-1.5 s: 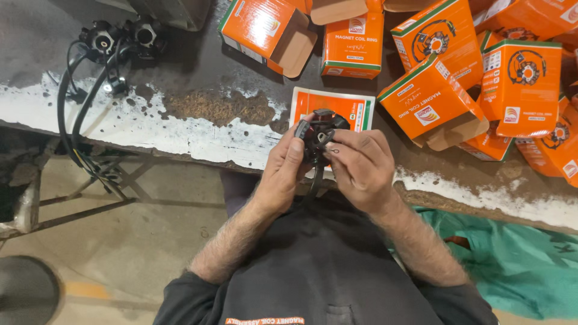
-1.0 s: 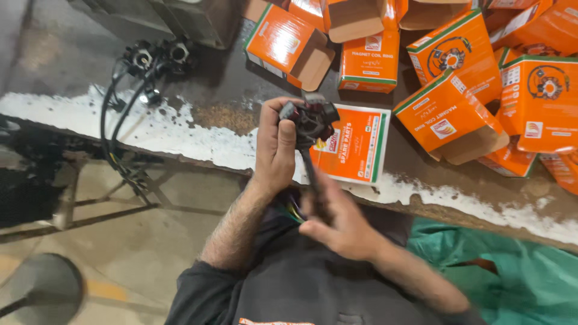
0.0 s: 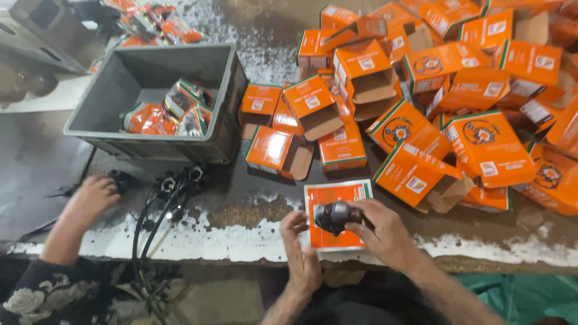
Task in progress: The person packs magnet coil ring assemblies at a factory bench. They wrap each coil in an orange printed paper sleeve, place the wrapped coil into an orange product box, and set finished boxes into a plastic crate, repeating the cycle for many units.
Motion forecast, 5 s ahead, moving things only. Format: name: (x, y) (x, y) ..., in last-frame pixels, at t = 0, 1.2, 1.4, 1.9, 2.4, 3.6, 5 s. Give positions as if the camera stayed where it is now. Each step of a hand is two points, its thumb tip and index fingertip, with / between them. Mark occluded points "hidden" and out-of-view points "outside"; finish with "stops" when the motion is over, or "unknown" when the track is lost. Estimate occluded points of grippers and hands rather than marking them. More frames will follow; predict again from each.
black magnet coil ring with cable: (334, 217) (331, 219) (348, 223) (344, 219) (360, 230) (407, 230) (385, 225)
left hand: (321, 243)/(303, 208) (323, 216)/(283, 189) (338, 214)/(315, 176) (327, 213)/(316, 187) (336, 227)/(330, 201) (345, 231)/(344, 224) (363, 225)/(356, 227)
right hand: (348, 229)/(350, 209) (339, 235)/(352, 187) (350, 233)/(369, 183) (364, 214)/(360, 188) (390, 229)/(384, 209) (427, 221)/(422, 212) (389, 208)/(386, 186)

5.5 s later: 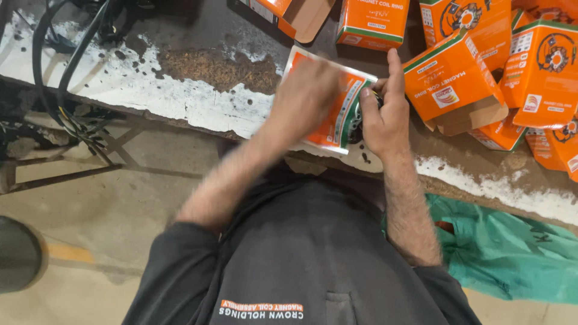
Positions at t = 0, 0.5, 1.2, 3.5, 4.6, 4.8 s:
black magnet coil ring with cable: (363, 116) (352, 111) (367, 100) hidden hidden hidden
black magnet coil ring with cable: outside outside outside outside (229, 57) (228, 57)
left hand: (334, 89)/(339, 80) (365, 75)/(362, 71) (334, 182)/(341, 161) outside (243, 122)/(232, 102) (243, 125)/(232, 104)
right hand: (366, 94)/(395, 53) (347, 84)/(396, 30) (349, 110)/(364, 82) (406, 134)/(412, 123) (252, 116)/(254, 96) (255, 129)/(252, 106)

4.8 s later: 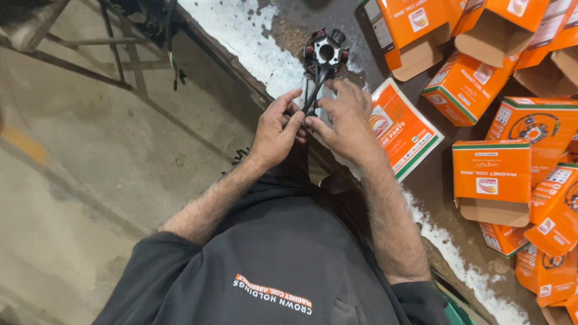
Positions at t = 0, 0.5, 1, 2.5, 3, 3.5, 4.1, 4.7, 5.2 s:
black magnet coil ring with cable: (325, 52) (326, 55) (318, 107) (332, 105) (345, 97) (333, 113) (343, 132) (354, 153) (395, 128)
left hand: (301, 116)/(300, 93) (302, 113)/(303, 92) (305, 114)/(310, 93) (310, 104)/(330, 78) (343, 98)/(343, 74) (315, 87)/(342, 90) (362, 173)/(403, 129) (371, 169)/(396, 103) (400, 116)/(380, 50)
right hand: (309, 125)/(318, 105) (344, 92)/(352, 76) (340, 123)/(369, 100) (341, 136)/(346, 114) (360, 181)/(374, 166) (360, 148)/(363, 135) (367, 171)/(375, 153) (395, 154)/(414, 103) (396, 154)/(450, 123)

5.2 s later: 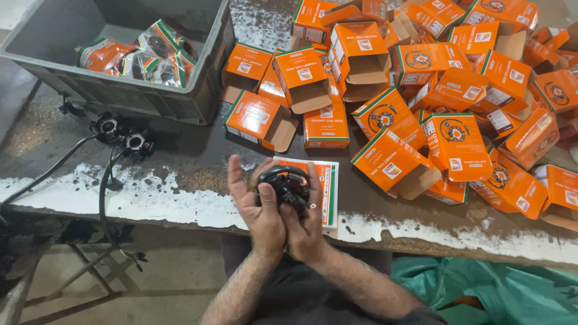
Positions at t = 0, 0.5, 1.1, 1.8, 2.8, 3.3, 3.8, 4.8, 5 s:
black magnet coil ring with cable: (284, 190) (301, 194) (365, 209) (365, 204) (351, 194) (344, 197) (330, 195) (353, 188) (389, 198)
orange printed spare parts pouch: (312, 191) (312, 191) (312, 191) (293, 183) (305, 189) (304, 188) (300, 199) (312, 190) (347, 191)
left hand: (267, 187)/(238, 158) (290, 178)/(280, 147) (330, 245)/(325, 209) (276, 196)/(279, 194) (329, 197)/(321, 202) (331, 202)/(321, 200) (329, 169)/(325, 168) (330, 259)/(329, 232) (337, 250)/(335, 223)
right hand: (289, 208)/(312, 163) (302, 206)/(320, 155) (378, 199)/(376, 189) (380, 199)/(378, 187) (361, 187)/(360, 173) (342, 182)/(344, 155) (333, 186)/(343, 154) (341, 206)/(361, 177) (370, 213)/(392, 179)

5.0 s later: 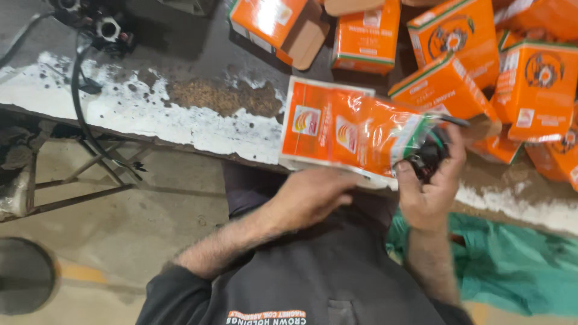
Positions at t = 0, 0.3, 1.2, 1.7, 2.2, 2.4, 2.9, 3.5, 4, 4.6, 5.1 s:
black magnet coil ring with cable: (424, 152) (376, 173) (362, 169) hidden hidden hidden hidden hidden hidden hidden hidden
black magnet coil ring with cable: (109, 30) (109, 30) (109, 30) (109, 30) (109, 30) (120, 37) (183, 59) (247, 85) (253, 125) (281, 152) (282, 139)
orange printed spare parts pouch: (375, 135) (342, 178) (331, 182) (288, 37) hidden hidden hidden hidden hidden hidden hidden
left hand: (346, 199)/(351, 171) (341, 159)/(343, 150) (324, 150)/(325, 151) (269, 4)/outside unknown
right hand: (395, 165)/(437, 129) (372, 191)/(400, 146) (371, 188)/(368, 172) (429, 126)/(439, 116) (399, 154)/(410, 140) (396, 153)/(407, 137) (391, 150)/(406, 131) (267, 146)/(261, 127) (256, 140)/(256, 122) (285, 146)/(295, 148) (288, 155)/(283, 153)

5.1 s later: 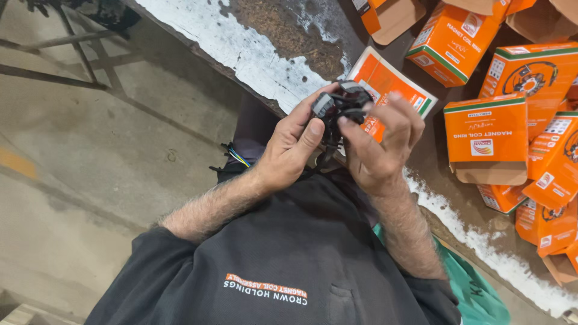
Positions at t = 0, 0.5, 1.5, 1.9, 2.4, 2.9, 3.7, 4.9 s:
black magnet coil ring with cable: (340, 108) (334, 53) (393, 122) (386, 132) (376, 144) (410, 112) (414, 121) (427, 170)
orange printed spare parts pouch: (388, 95) (388, 95) (388, 95) (388, 95) (388, 95) (388, 95) (388, 95) (391, 112)
left hand: (320, 122)/(334, 86) (315, 62)/(321, 36) (364, 164)/(361, 69) (362, 156)/(409, 105) (385, 157)/(404, 72) (415, 98)/(367, 7) (409, 84)/(406, 38) (385, 147)/(390, 137)
right hand: (347, 127)/(346, 123) (317, 180)/(326, 136) (390, 149)/(407, 117) (368, 166)/(377, 151) (395, 126)/(408, 73) (406, 145)/(447, 91) (413, 145)/(463, 100) (435, 172)/(441, 165)

